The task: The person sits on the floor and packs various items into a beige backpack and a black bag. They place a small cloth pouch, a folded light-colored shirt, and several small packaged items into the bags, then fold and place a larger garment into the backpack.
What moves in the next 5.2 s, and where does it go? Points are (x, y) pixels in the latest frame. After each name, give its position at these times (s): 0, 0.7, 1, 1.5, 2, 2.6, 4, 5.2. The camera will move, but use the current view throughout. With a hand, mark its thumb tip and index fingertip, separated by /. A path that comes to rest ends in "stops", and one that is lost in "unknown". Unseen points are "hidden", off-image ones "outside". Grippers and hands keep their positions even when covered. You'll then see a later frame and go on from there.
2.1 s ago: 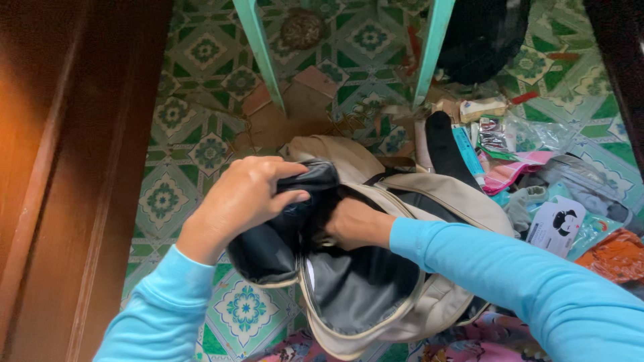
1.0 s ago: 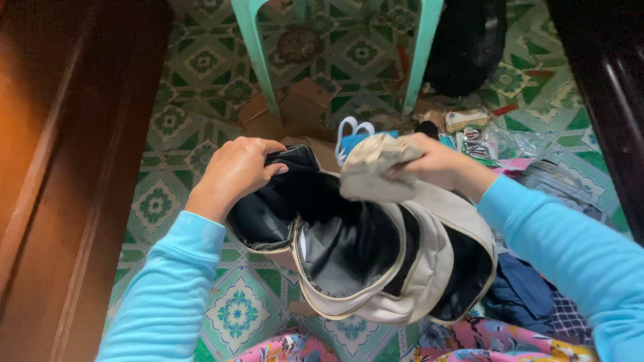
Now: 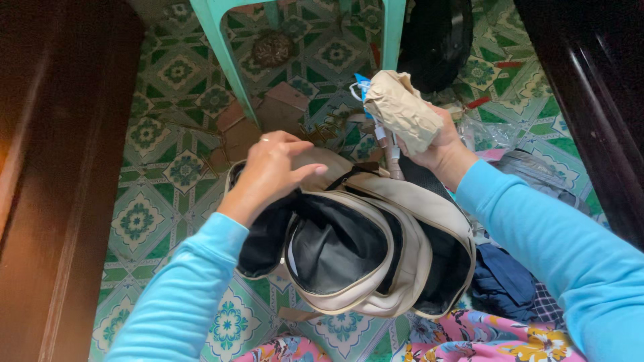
beige backpack: (357, 236) (359, 240) (359, 240) (359, 240) (359, 240) (358, 234) (348, 233) (352, 224)
small beige cloth pouch: (402, 111) (390, 123) (416, 129) (410, 144) (365, 149) (398, 130) (366, 215) (413, 98)
white charging cable: (367, 106) (343, 130) (298, 119) (296, 115) (326, 128) hidden (375, 158) hidden
small blue packet: (362, 86) (354, 129) hidden hidden hidden hidden (385, 149) (385, 149)
left hand: (324, 169)/(309, 143) (343, 144)/(348, 137) (297, 133)/(301, 122) (272, 121)/(282, 112) (289, 137)/(292, 124) (244, 214)/(244, 205) (255, 190)/(247, 176) (283, 151)/(277, 137)
right hand: (418, 96)/(395, 94) (411, 107)/(386, 105) (434, 113)/(416, 110) (415, 136)/(404, 122) (379, 136)/(360, 123) (399, 124)/(397, 90) (378, 219)/(364, 212) (431, 87)/(416, 66)

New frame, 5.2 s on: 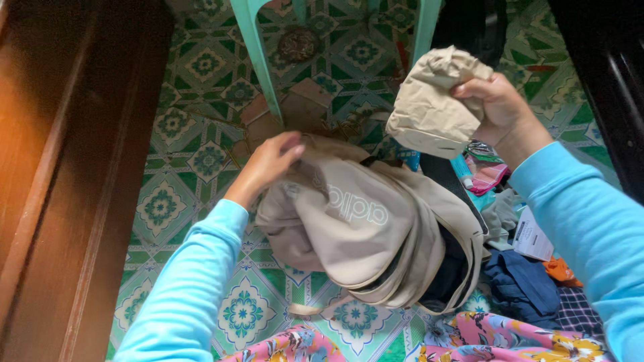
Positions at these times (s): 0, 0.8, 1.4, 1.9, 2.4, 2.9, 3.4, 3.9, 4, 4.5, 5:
small beige cloth pouch: (438, 103) (424, 160) (394, 139) (396, 133) (376, 155) (366, 146) (369, 143) (382, 140) stops
white charging cable: hidden hidden hidden (321, 141) (332, 127) (349, 144) (343, 140) (348, 142) (350, 142) (349, 145) (361, 147)
left hand: (302, 150)/(297, 135) (258, 213)/(258, 198) (379, 180)/(374, 125) (315, 127)/(327, 121) (306, 88)/(325, 86) (371, 163)/(363, 132) (367, 162)/(363, 128) (357, 149)/(350, 120) (358, 150)/(354, 124) (357, 138)/(331, 92) (352, 161)/(360, 155)
right hand: (457, 93)/(442, 71) (421, 145)/(420, 142) (413, 125)/(384, 115) (422, 123)/(396, 114) (394, 140)/(380, 139) (395, 118)/(360, 128) (386, 130)/(363, 131) (385, 141)/(374, 127) (384, 141)/(372, 127) (377, 142)/(372, 134) (381, 137)/(375, 134)

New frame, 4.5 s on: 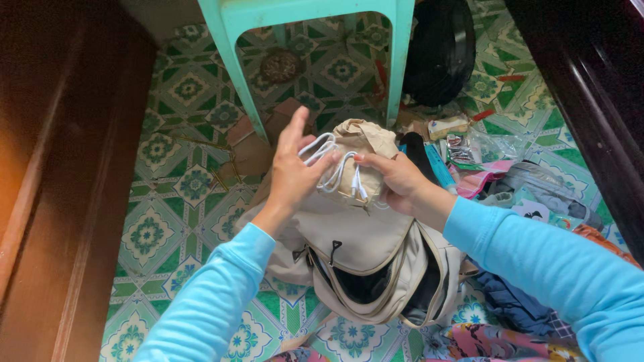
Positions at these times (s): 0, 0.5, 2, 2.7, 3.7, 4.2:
small beige cloth pouch: (362, 159) (367, 159) (373, 154) (416, 140) (499, 146) (504, 149)
white charging cable: (332, 163) (344, 164) (302, 154) (415, 140) (503, 145) (506, 150)
left hand: (339, 156)/(311, 112) (336, 178)/(343, 172) (308, 158)/(312, 149) (366, 181)/(371, 167) (382, 183)/(377, 133) (326, 178)/(324, 179)
right hand: (359, 158)/(354, 150) (363, 153)/(357, 149) (377, 145)/(371, 140) (415, 136)/(416, 126) (505, 144)/(507, 134) (509, 146)/(512, 134)

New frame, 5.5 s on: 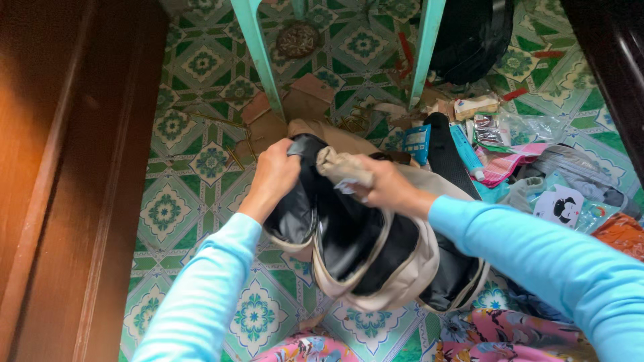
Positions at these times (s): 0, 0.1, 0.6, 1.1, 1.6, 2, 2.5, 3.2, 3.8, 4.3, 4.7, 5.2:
beige backpack: (367, 229) (368, 237) (355, 231) (374, 220) (374, 224) (367, 232) (356, 218) (360, 223) (353, 226) (352, 208) (365, 222) (370, 209)
small beige cloth pouch: (342, 168) (333, 190) (343, 174) hidden hidden hidden hidden hidden hidden hidden hidden hidden
left hand: (293, 152)/(293, 146) (300, 151)/(298, 144) (288, 170)/(281, 162) (372, 193)/(364, 190) (328, 175)/(321, 165) (305, 222)/(287, 199) (284, 177)/(272, 159) (283, 175)/(288, 180) (260, 168)/(255, 152) (246, 133)/(233, 119) (311, 176)/(303, 141) (376, 215)/(354, 153)
right hand: (355, 189)/(343, 166) (346, 207)/(329, 189) (346, 194)/(337, 181) (303, 214)/(295, 205) (326, 228)/(317, 224) (384, 219)/(378, 218) (424, 195)/(424, 179) (458, 219)/(434, 209) (389, 244)/(419, 246) (430, 179)/(418, 170) (426, 160)/(413, 161) (425, 121)/(411, 118)

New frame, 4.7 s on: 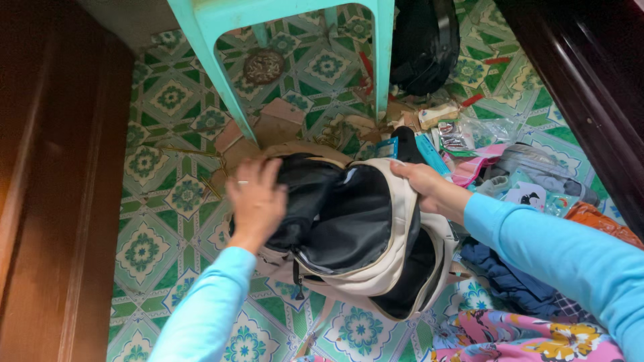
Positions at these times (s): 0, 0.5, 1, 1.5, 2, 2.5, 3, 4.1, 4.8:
beige backpack: (342, 231) (342, 219) (326, 230) (330, 230) (323, 199) (241, 180) (300, 169) (205, 212) (212, 246)
left hand: (283, 192)/(271, 159) (349, 224)/(322, 166) (214, 194)/(187, 182) (308, 230)/(281, 188) (217, 173)/(223, 158) (106, 173)/(118, 150) (191, 168)/(197, 155) (100, 201)/(104, 197) (342, 175)/(338, 172)
right hand: (392, 163)/(382, 166) (384, 127)/(371, 126) (362, 186)/(350, 179) (407, 298)/(368, 268) (400, 231)/(394, 227) (351, 223)/(337, 213) (385, 134)/(379, 122) (286, 187)/(276, 173) (366, 180)/(349, 173)

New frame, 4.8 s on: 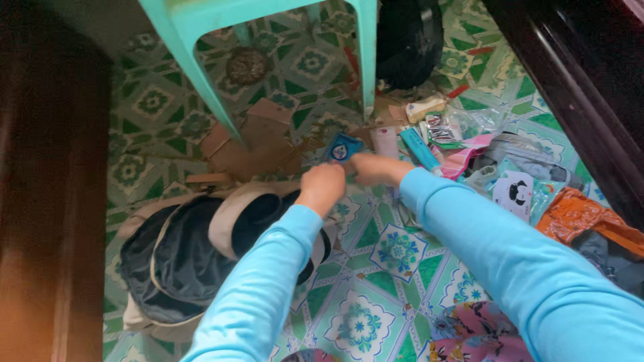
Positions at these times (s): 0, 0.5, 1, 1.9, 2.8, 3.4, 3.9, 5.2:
black bag: (410, 44) (410, 44) (405, 16) outside (419, 87) (339, 209) (345, 212) (351, 202)
left hand: (334, 178)/(331, 176) (363, 183)/(345, 139) (359, 186)/(341, 140) (356, 185)/(343, 139) (272, 201)/(262, 197) (320, 194)/(312, 193) (348, 198)/(343, 186) (289, 215)/(288, 202)
right hand: (359, 182)/(341, 176) (421, 114)/(419, 88) (413, 54)/(433, 22) (462, 12)/outside (417, 148)/(421, 121) (358, 267)/(349, 251) (394, 180)/(389, 176) (320, 259)/(306, 249)

